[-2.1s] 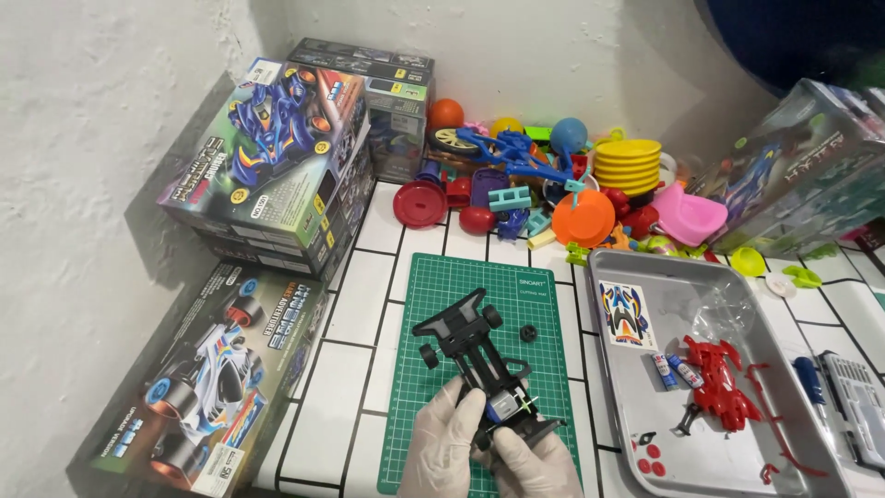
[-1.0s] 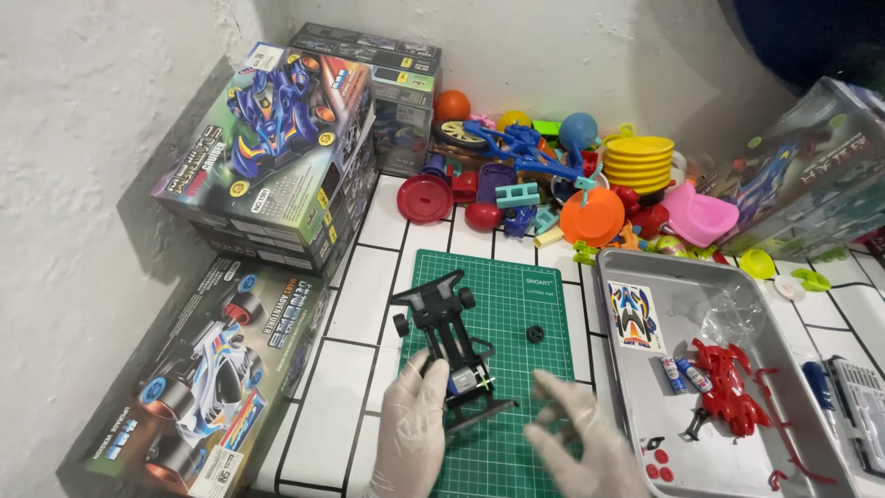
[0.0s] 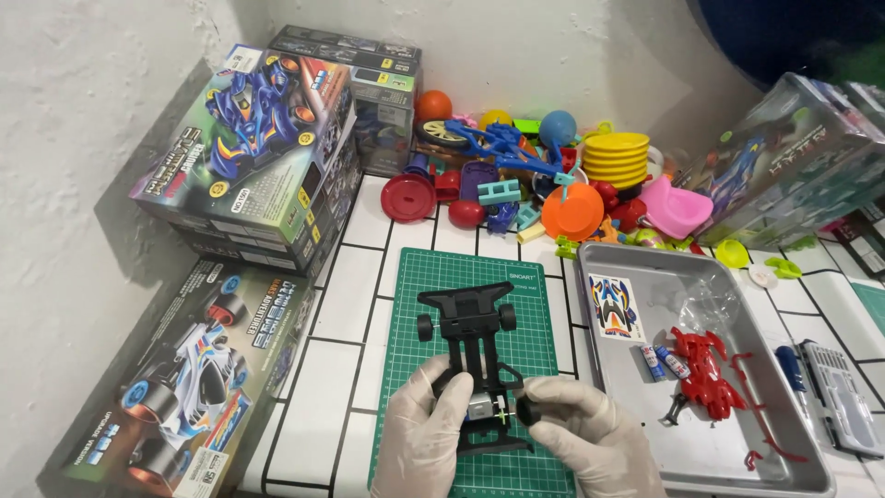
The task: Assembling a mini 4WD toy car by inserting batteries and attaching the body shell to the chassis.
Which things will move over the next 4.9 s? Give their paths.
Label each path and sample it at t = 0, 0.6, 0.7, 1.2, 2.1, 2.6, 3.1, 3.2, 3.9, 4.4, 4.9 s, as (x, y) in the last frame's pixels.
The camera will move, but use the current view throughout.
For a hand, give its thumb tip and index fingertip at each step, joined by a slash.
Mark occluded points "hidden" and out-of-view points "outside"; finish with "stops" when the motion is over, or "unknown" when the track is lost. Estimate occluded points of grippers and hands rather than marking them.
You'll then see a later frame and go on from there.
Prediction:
black toy car chassis: (474, 365) (480, 370) (481, 370) (485, 374) (495, 387) (493, 389) (497, 389) (497, 389) (499, 373) (496, 385) (492, 394)
small black wheel: (527, 411) (526, 418) (528, 418) (529, 424) (536, 442) (537, 445) (538, 444) (538, 443) (537, 423) (539, 434) (538, 444)
left hand: (467, 375)/(479, 358) (472, 382)/(479, 366) (471, 384)/(482, 368) (472, 389)/(487, 364) (479, 401)/(497, 375) (477, 402)/(496, 377) (480, 401)/(498, 376) (481, 400)/(498, 376) (475, 374)/(508, 354) (474, 365)/(511, 358) (479, 371)/(506, 369)
right hand: (535, 429)/(535, 396) (533, 438)/(529, 404) (535, 438)/(531, 403) (538, 444)/(536, 410) (548, 446)/(520, 410) (534, 434)/(500, 408) (531, 432)/(497, 405) (529, 434)/(498, 405) (531, 428)/(509, 399) (534, 441)/(518, 402) (561, 447)/(528, 433)

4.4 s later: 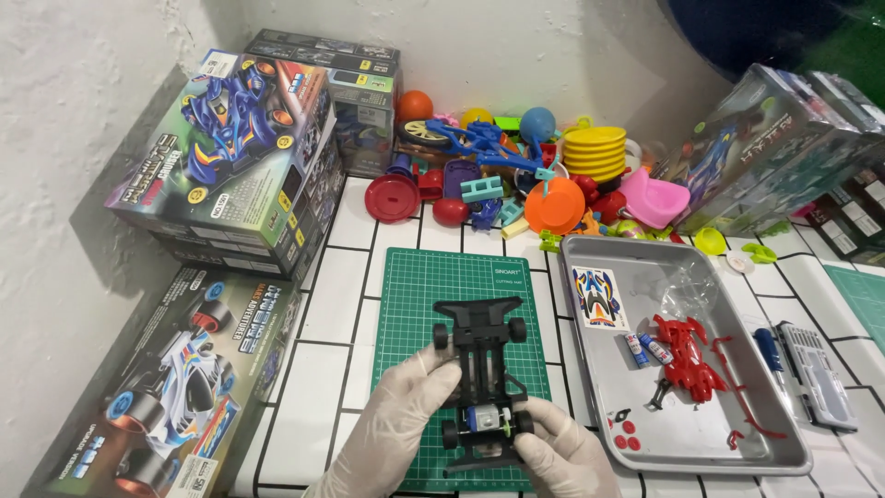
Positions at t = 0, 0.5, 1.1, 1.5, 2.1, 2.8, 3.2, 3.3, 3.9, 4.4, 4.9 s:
black toy car chassis: (483, 379) (479, 388) (482, 393) (486, 387) (499, 381) (520, 410) (525, 428) (524, 432) (521, 434) (517, 429) (519, 427)
small black wheel: (524, 425) (524, 434) (527, 442) (533, 428) (543, 425) (568, 464) outside outside hidden hidden hidden
blue and white AA battery: (636, 349) (636, 349) (636, 349) (636, 349) (632, 347) (602, 400) (626, 443) (621, 457) (523, 446) (512, 442) (511, 436)
left hand: (458, 360)/(494, 352) (464, 366)/(491, 363) (468, 365)/(493, 360) (469, 361)/(494, 356) (477, 362)/(510, 359) (499, 391)/(546, 386) (500, 413)/(555, 411) (497, 418)/(553, 412) (495, 423)/(528, 418) (491, 433)/(508, 410) (504, 408)/(531, 417)
right hand: (522, 432)/(507, 395) (547, 437)/(517, 425) (540, 461)/(511, 437) (592, 423)/(570, 421) (640, 357)/(639, 336) (610, 407)/(600, 367) (642, 462)/(634, 394) (631, 475)/(631, 411) (549, 481)/(531, 444) (541, 494)/(560, 418) (512, 476)/(515, 385)

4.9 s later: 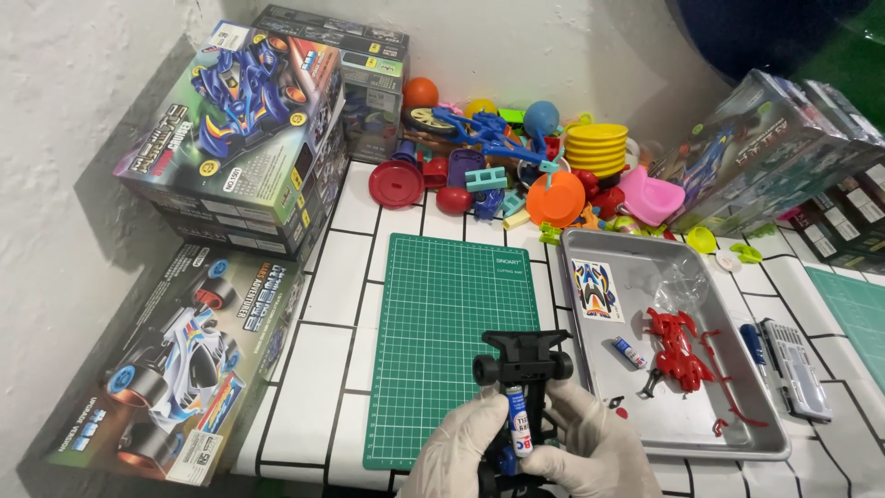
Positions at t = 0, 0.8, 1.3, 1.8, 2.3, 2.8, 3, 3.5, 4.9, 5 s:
black toy car chassis: (526, 412) (532, 414) (523, 408) (510, 404) (513, 398) (514, 394) (511, 392) (511, 394) (559, 371) (564, 363)
small black wheel: hidden hidden hidden hidden hidden hidden hidden (543, 445) (587, 423) (594, 412)
blue and white AA battery: (519, 421) (530, 414) (522, 405) (502, 399) (506, 390) (507, 384) (505, 381) (501, 385) (568, 358) (575, 349)
left hand: (512, 393)/(536, 403) (523, 394)/(514, 381) (514, 416)/(519, 377) (495, 420)/(500, 382) (507, 381)/(546, 364) (512, 376)/(545, 364) (509, 373)/(539, 364) (510, 379)/(538, 372) (560, 359)/(586, 369) (567, 346)/(591, 354)
right hand: (520, 459)/(520, 372) (527, 419)/(540, 430) (517, 409)/(533, 430) (510, 430)/(511, 397) (512, 416)/(517, 399) (514, 415)/(517, 396) (513, 408)/(515, 392) (538, 395)/(554, 364) (711, 363)/(687, 362) (650, 355)/(644, 335)

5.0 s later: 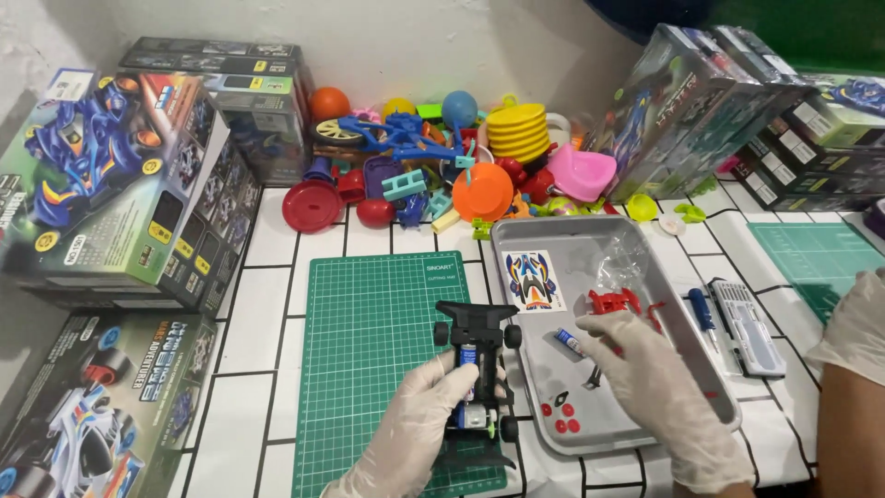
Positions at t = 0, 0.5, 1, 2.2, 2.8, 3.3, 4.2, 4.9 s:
black toy car chassis: (476, 379) (534, 324) (524, 330) (498, 341) (494, 333) (492, 330) (489, 325) (497, 335)
small black wheel: (509, 429) (558, 367) (562, 369) (538, 382) (527, 373) (523, 368) (516, 362) hidden
blue and white AA battery: (466, 372) (526, 319) (516, 322) (489, 332) (484, 328) (484, 327) (481, 320) (488, 330)
blue and white AA battery: (571, 343) (587, 335) (606, 352) (597, 355) (569, 357) (549, 354) (531, 339) (504, 332)
left hand: (475, 361)/(505, 364) (535, 308)/(554, 325) (521, 306)/(552, 326) (491, 321)/(520, 317) (487, 324)/(519, 321) (488, 322)/(526, 316) (489, 313)/(526, 299) (495, 323)/(519, 300)
right hand: (585, 345)/(580, 323) (585, 346)/(581, 326) (609, 367)/(601, 315) (608, 368)/(606, 343) (573, 389)/(579, 325) (553, 369)/(562, 326) (546, 353)/(537, 322) (508, 330)/(508, 314)

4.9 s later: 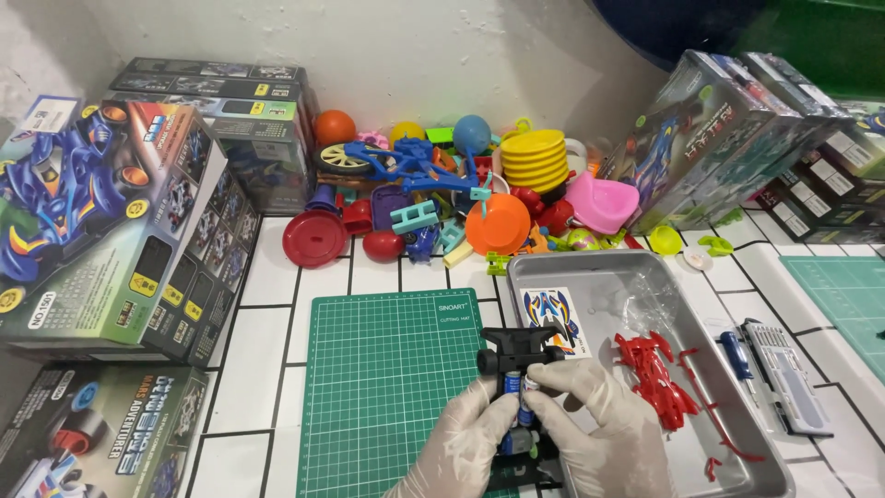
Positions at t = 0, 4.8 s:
black toy car chassis: (521, 401) outside
blue and white AA battery: (510, 396) outside
blue and white AA battery: (528, 397) outside
left hand: (520, 391)/(545, 361) outside

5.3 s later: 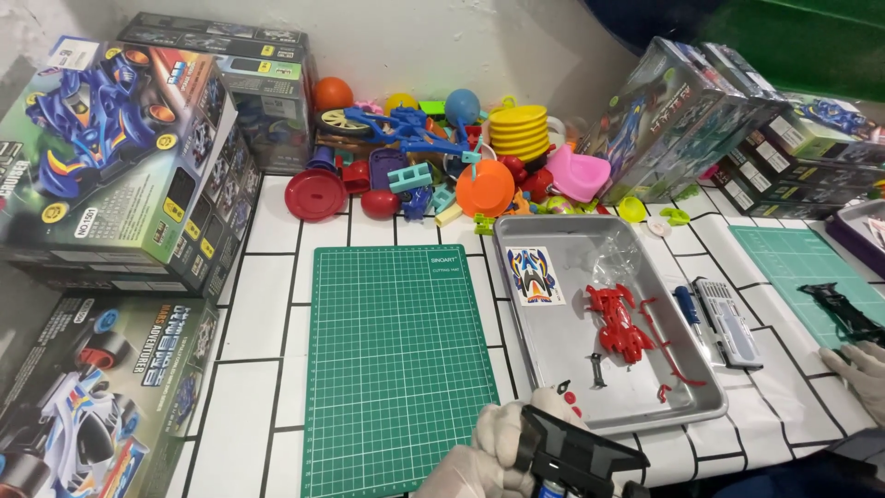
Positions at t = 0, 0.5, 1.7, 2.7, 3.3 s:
black toy car chassis: (567, 473) (534, 433) (499, 399) (501, 394) (502, 389)
small black wheel: hidden hidden (522, 457) (520, 448) (528, 438)
blue and white AA battery: (550, 491) (518, 443) (489, 392) stops
blue and white AA battery: (545, 455) (542, 447) (507, 397) (508, 393) (510, 387)
left hand: (552, 486)/(532, 476) (547, 458)/(548, 438) (514, 398)/(512, 392) (514, 395)/(516, 377) (519, 388)/(518, 369)

